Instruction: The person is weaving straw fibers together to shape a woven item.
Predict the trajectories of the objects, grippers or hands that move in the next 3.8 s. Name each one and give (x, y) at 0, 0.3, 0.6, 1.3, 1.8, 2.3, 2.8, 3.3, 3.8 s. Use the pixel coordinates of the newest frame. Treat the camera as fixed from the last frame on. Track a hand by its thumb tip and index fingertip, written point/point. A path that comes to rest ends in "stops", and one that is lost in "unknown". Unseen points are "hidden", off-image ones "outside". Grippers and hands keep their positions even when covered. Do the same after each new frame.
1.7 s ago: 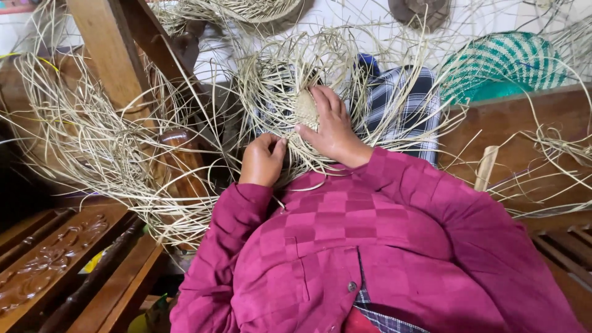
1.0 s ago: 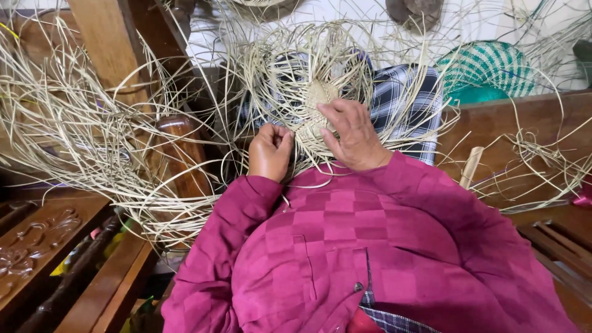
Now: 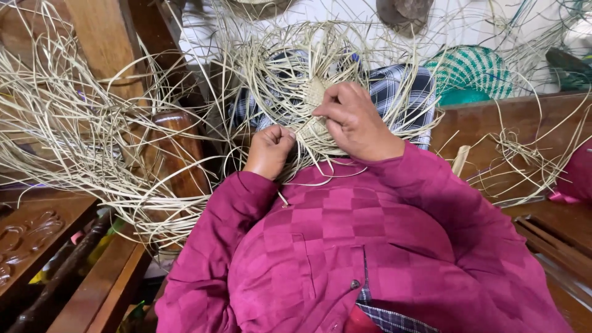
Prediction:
left hand: (294, 135)/(296, 140) (294, 135)/(296, 140) (295, 134)/(298, 141) (296, 131)/(299, 138) (296, 131)/(299, 137) (298, 132)/(302, 134) (298, 131)/(304, 131) stops
right hand: (328, 115)/(316, 114) (313, 122)/(304, 129) (306, 128)/(304, 131) (310, 117)/(308, 112) (322, 128)/(317, 125) (302, 122)/(303, 120) (307, 148)/(310, 148) (309, 154)/(308, 156) (317, 146)/(316, 143)

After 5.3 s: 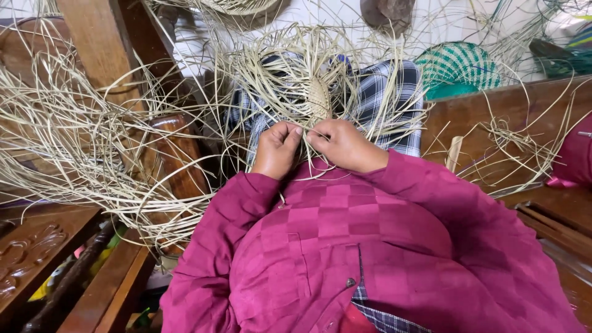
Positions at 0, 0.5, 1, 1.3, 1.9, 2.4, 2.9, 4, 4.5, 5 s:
right hand: (310, 139)/(307, 137) (313, 139)/(310, 138) (303, 100)/(286, 85) (306, 122)/(299, 117) (300, 112)/(301, 111) (299, 118)/(302, 120) (301, 119)/(302, 118) (307, 141)/(307, 139) (308, 138)/(317, 137) (308, 135)/(309, 133)

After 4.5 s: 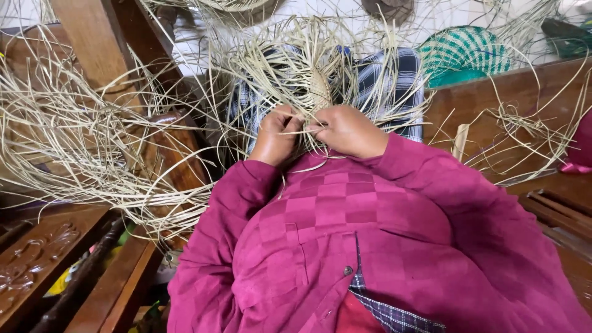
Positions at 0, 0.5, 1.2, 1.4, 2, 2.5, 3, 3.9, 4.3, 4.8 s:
left hand: (300, 115)/(301, 123) (301, 115)/(304, 124) (301, 115)/(300, 124) (305, 114)/(307, 119) (304, 122)/(307, 123) (305, 121)/(308, 123) (307, 120)/(310, 122) (308, 113)/(311, 122) (312, 115)/(311, 124) (312, 112)/(314, 120)
right hand: (307, 131)/(316, 131) (308, 129)/(308, 126) (309, 127)/(311, 133) (313, 116)/(310, 120) (313, 116)/(310, 117) (309, 117)/(311, 119) (314, 114)/(310, 114) (312, 128)/(311, 123) (324, 123)/(328, 127) (321, 126)/(321, 125)

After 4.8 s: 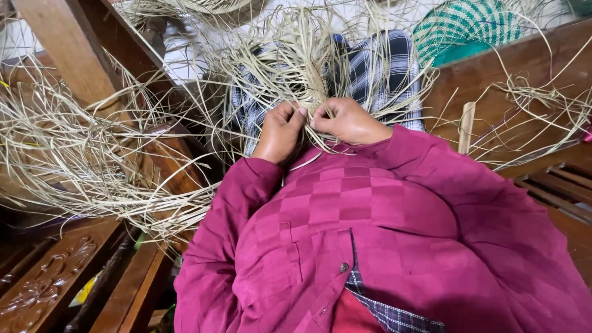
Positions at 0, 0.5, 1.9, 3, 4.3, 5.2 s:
left hand: (303, 109)/(306, 116) (318, 110)/(320, 117) (308, 114)/(314, 116) (316, 113)/(319, 122) (315, 113)/(322, 113) (320, 112)/(327, 113)
right hand: (313, 122)/(313, 121) (313, 109)/(305, 109) (308, 109)/(311, 102) (314, 138)/(311, 132) (324, 123)/(329, 130) (315, 107)/(313, 111)

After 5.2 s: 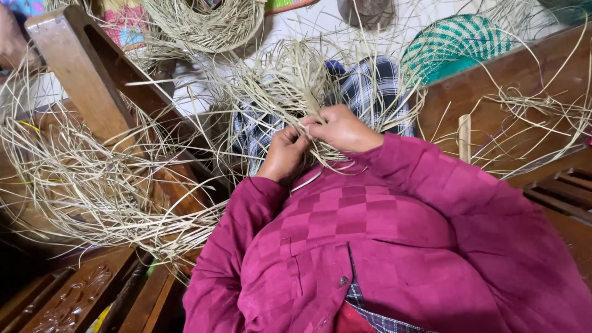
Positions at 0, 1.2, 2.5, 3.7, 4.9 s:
right hand: (308, 131)/(306, 135) (308, 122)/(312, 115) (325, 143)/(323, 137) (297, 124)/(294, 127) (306, 117)/(317, 121)

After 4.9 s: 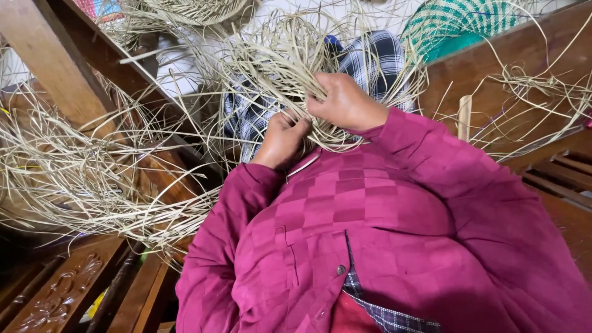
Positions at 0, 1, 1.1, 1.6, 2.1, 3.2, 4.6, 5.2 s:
partly woven straw piece with loose fibers: (301, 85) (300, 86) (299, 85) (301, 87) (300, 87) (303, 86) (313, 90) (301, 89)
right hand: (304, 99)/(315, 103) (310, 115)/(319, 114) (309, 118)/(314, 110) (304, 101)/(311, 107) (306, 117)/(311, 107) (308, 111)/(315, 111) (325, 123)/(327, 123) (291, 106)/(303, 113)

